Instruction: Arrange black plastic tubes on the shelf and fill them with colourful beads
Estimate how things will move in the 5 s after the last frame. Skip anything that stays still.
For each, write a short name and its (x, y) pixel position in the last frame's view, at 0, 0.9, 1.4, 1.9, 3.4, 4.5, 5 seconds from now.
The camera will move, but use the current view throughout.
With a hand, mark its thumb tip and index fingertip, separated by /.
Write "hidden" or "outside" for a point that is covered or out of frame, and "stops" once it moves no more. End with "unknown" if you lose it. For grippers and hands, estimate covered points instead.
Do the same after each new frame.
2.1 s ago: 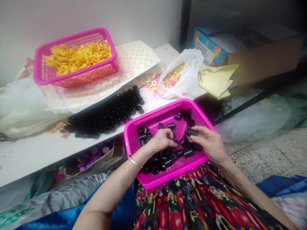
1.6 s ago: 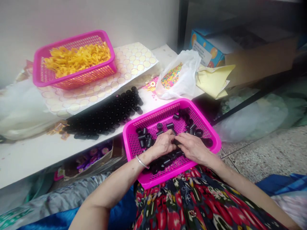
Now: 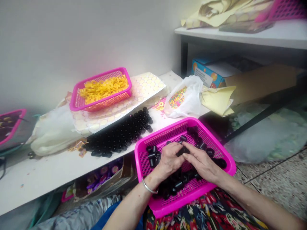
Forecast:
black plastic tube: (180, 152) (152, 110) hidden hidden hidden hidden hidden
black plastic tube: hidden hidden hidden hidden hidden (183, 135) (193, 137)
left hand: (185, 154)/(187, 151) (153, 112)/(153, 108) (159, 106)/(154, 107) (168, 139)/(170, 140) (162, 115)/(162, 114) (171, 139)/(173, 138) (176, 141)/(177, 134)
right hand: (184, 155)/(180, 142) (184, 152)/(184, 151) (193, 154)/(193, 154) (185, 151)/(183, 148) (189, 145)/(191, 145) (184, 139)/(180, 135) (190, 141)/(192, 133)

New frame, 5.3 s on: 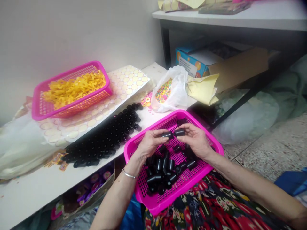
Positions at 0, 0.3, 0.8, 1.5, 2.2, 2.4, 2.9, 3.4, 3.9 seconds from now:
black plastic tube: (179, 133) (178, 133) (168, 131) hidden hidden hidden hidden hidden hidden
black plastic tube: hidden hidden hidden hidden hidden hidden hidden (173, 139) (178, 144)
black plastic tube: hidden hidden hidden hidden hidden hidden (181, 139) (184, 139) (188, 137)
left hand: (169, 140)/(170, 131) (169, 140)/(169, 132) (168, 132)/(169, 127) (140, 109)/(141, 106) (146, 104)/(146, 101) (163, 131)/(163, 131) unknown
right hand: (178, 138)/(179, 129) (177, 139)/(178, 130) (167, 143)/(169, 126) (180, 139)/(178, 137) (179, 150)/(178, 150) (175, 151)/(173, 152) (180, 146)/(177, 136) (183, 146)/(179, 134) (191, 135)/(189, 133)

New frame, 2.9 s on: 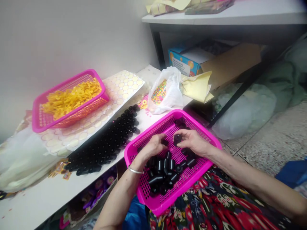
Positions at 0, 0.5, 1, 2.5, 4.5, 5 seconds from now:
black plastic tube: hidden (169, 140) (175, 144) (160, 152) hidden hidden
black plastic tube: (178, 139) (180, 139) (184, 136) (165, 140) hidden hidden
right hand: (177, 146)/(174, 137) (180, 146)/(176, 134) (187, 134)/(185, 132) (165, 144)/(163, 134) (170, 159)/(166, 154) (170, 167)/(164, 163)

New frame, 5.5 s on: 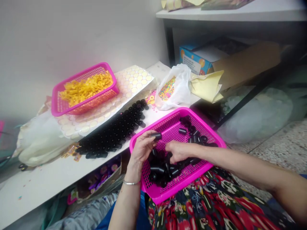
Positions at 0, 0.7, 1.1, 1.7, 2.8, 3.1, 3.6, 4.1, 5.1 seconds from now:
black plastic tube: (157, 137) (155, 144) (165, 145) (167, 145) (155, 149) (155, 150) (159, 153) (163, 152) hidden
black plastic tube: (168, 157) (170, 144) (168, 138) (172, 140) (163, 151) (159, 149) (159, 149) (159, 149) hidden
left hand: (156, 138)/(156, 132) (161, 148)/(156, 135) (171, 151)/(167, 141) (175, 149)/(171, 142) (160, 153)/(155, 146) (160, 153)/(155, 146) (165, 159)/(160, 149) (172, 157)/(169, 147) (147, 113)/(149, 109)
right hand: (172, 160)/(171, 156) (174, 146)/(172, 144) (180, 131)/(177, 131) (179, 143)/(178, 134) (177, 153)/(173, 154) (175, 168)/(174, 167) (170, 148)/(167, 138) (173, 151)/(171, 140) (181, 138)/(181, 138)

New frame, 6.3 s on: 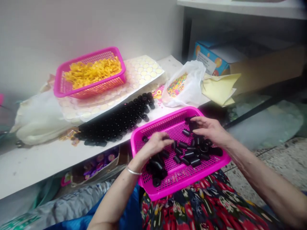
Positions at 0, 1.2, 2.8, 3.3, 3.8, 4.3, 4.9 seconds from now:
black plastic tube: hidden hidden (163, 144) (178, 152) (185, 144) (183, 144) (188, 144)
black plastic tube: hidden hidden (194, 133) (199, 141) (199, 141) (198, 145) (194, 144)
left hand: (174, 143)/(172, 144) (188, 137)/(189, 135) (164, 155)/(167, 157) (183, 159)/(183, 154) (194, 152)/(191, 143) (192, 151)/(191, 145) (196, 147)/(197, 139)
right hand: (194, 132)/(190, 121) (198, 148)/(187, 134) (191, 139)/(187, 132) (201, 149)/(196, 136) (200, 147)/(195, 135) (199, 148)/(190, 138) (193, 148)/(188, 138)

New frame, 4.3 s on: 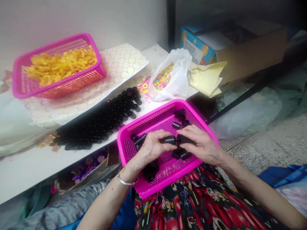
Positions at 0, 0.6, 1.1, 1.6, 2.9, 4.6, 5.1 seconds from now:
pink plastic basket of black tubes: (166, 147) (166, 147) (166, 147) (166, 147) (166, 147) hidden (175, 122)
black plastic tube: (168, 141) (173, 140) (143, 109) hidden hidden hidden hidden
left hand: (177, 147)/(176, 141) (181, 143)/(182, 134) (145, 110)/(146, 109) (141, 100)/(142, 97) (134, 113)/(137, 109) unknown
right hand: (184, 143)/(174, 133) (179, 143)/(172, 134) (177, 141)/(175, 136) (180, 143)/(177, 140) (124, 91)/(127, 90) (158, 146)/(158, 147) (172, 133)/(173, 124)

